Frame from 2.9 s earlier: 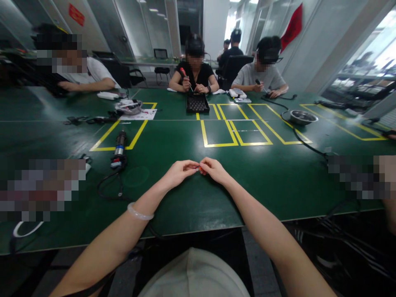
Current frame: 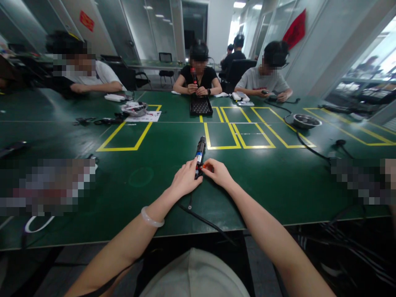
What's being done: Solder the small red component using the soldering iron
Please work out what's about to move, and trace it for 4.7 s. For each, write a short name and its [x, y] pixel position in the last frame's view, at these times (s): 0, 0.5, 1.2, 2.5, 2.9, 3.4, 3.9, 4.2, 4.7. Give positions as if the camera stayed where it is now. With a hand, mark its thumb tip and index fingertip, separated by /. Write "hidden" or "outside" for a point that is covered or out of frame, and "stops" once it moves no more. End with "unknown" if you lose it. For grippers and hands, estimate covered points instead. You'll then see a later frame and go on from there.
black corded soldering tool with blue label: [199, 155] [198, 155] [198, 155] [198, 153] [170, 152] [127, 148] stops
left hand: [201, 176]/[199, 158] [201, 176]/[201, 168] [201, 176]/[200, 165] [200, 169]/[201, 167] [172, 166]/[174, 164] [134, 160]/[134, 156] [133, 161]/[124, 159] stops
right hand: [202, 170]/[204, 169] [202, 170]/[205, 170] [204, 170]/[206, 172] [208, 160]/[206, 170] [208, 161]/[206, 171] stops

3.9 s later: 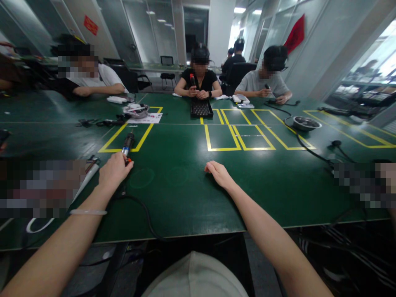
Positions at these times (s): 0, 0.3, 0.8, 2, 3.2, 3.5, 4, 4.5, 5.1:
black corded soldering tool with blue label: [126, 150] [127, 150] [126, 149] [127, 149] [127, 149] [127, 149] [127, 149] [128, 150] [182, 152]
left hand: [134, 162]/[125, 160] [134, 162]/[126, 160] [135, 162]/[127, 161] [201, 168]/[203, 165] [200, 172]/[201, 165] [200, 171]/[201, 166] [151, 155]/[145, 146] [140, 162]/[134, 154] [190, 168]/[188, 158]
right hand: [207, 163]/[205, 172] [207, 163]/[205, 173] [206, 164]/[205, 173] [206, 163]/[204, 172] [201, 173]/[202, 169] [201, 173]/[202, 169] stops

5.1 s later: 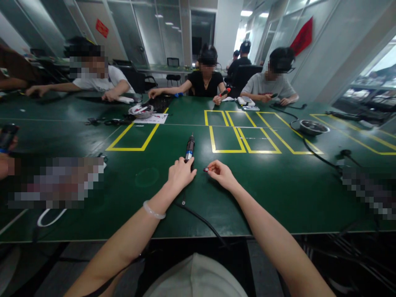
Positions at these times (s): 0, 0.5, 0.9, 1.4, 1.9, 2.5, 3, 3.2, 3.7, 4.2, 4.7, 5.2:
black corded soldering tool with blue label: [189, 153] [202, 158] [202, 158] [201, 158] [202, 158] [203, 157] [197, 154] [182, 153] [143, 149] [134, 149] stops
left hand: [195, 169]/[193, 158] [206, 176]/[204, 162] [206, 176]/[204, 162] [206, 176]/[204, 163] [207, 176]/[207, 164] [210, 171]/[208, 164] [200, 170]/[199, 163] [187, 166]/[185, 159] [146, 159]/[144, 154] [143, 160]/[137, 159] [143, 162]/[135, 159] [140, 158]/[135, 159]

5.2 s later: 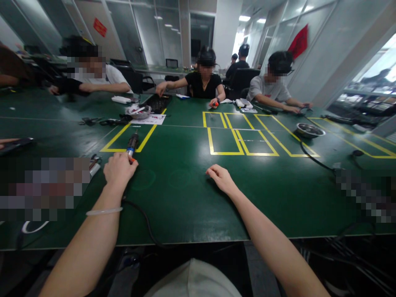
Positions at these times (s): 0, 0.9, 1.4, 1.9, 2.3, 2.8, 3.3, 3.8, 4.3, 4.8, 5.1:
black corded soldering tool with blue label: [131, 152] [130, 152] [130, 152] [130, 152] [130, 151] [166, 154] [199, 162] [199, 164] [199, 164] [201, 163] [201, 161]
left hand: [137, 160]/[131, 161] [203, 175]/[207, 173] [203, 177]/[205, 175] [170, 158]/[169, 153] [140, 165]/[129, 158] [172, 169]/[164, 163] [200, 181]/[195, 170] [201, 181]/[197, 171] [201, 181]/[197, 171] [205, 181]/[201, 164] [206, 178]/[204, 162]
right hand: [209, 170]/[207, 175] [204, 173]/[206, 175] [204, 174]/[205, 173] [202, 177]/[203, 174] [202, 177]/[203, 173] [204, 175]/[204, 172] [204, 178]/[205, 175] [203, 180]/[203, 177] [204, 180]/[202, 179] [204, 177]/[203, 178] [206, 176]/[204, 176]

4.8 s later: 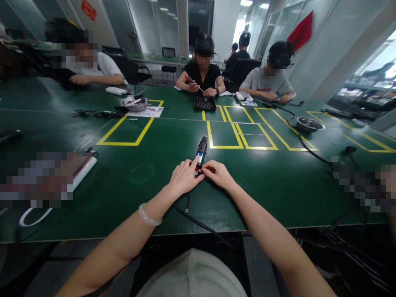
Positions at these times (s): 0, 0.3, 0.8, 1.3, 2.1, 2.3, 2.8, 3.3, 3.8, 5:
black corded soldering tool with blue label: [200, 156] [201, 154] [190, 151] [135, 143] [132, 143] [131, 145] [131, 145] [131, 145] [131, 145] [195, 154]
left hand: [204, 174]/[200, 158] [205, 171]/[203, 156] [192, 168]/[191, 153] [143, 154]/[136, 145] [143, 150]/[138, 150] [173, 153]/[174, 151] [204, 169]/[205, 165] [202, 169]/[202, 165] [174, 152]/[172, 147] [195, 173]/[192, 157]

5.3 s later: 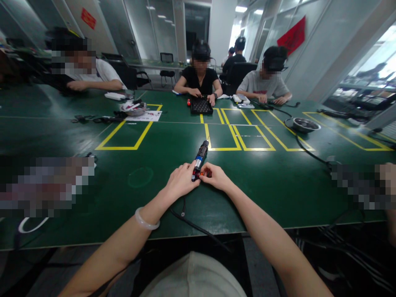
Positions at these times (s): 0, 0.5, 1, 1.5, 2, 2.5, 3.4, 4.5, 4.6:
black corded soldering tool with blue label: [199, 161] [199, 161] [199, 161] [199, 161] [198, 159] [178, 155] [134, 148] stops
left hand: [199, 180]/[198, 163] [199, 180]/[197, 162] [198, 180]/[197, 162] [201, 178]/[200, 161] [201, 176]/[202, 162] [181, 172]/[180, 157] [141, 161]/[132, 155] [140, 161]/[130, 159] [139, 159]/[130, 159]

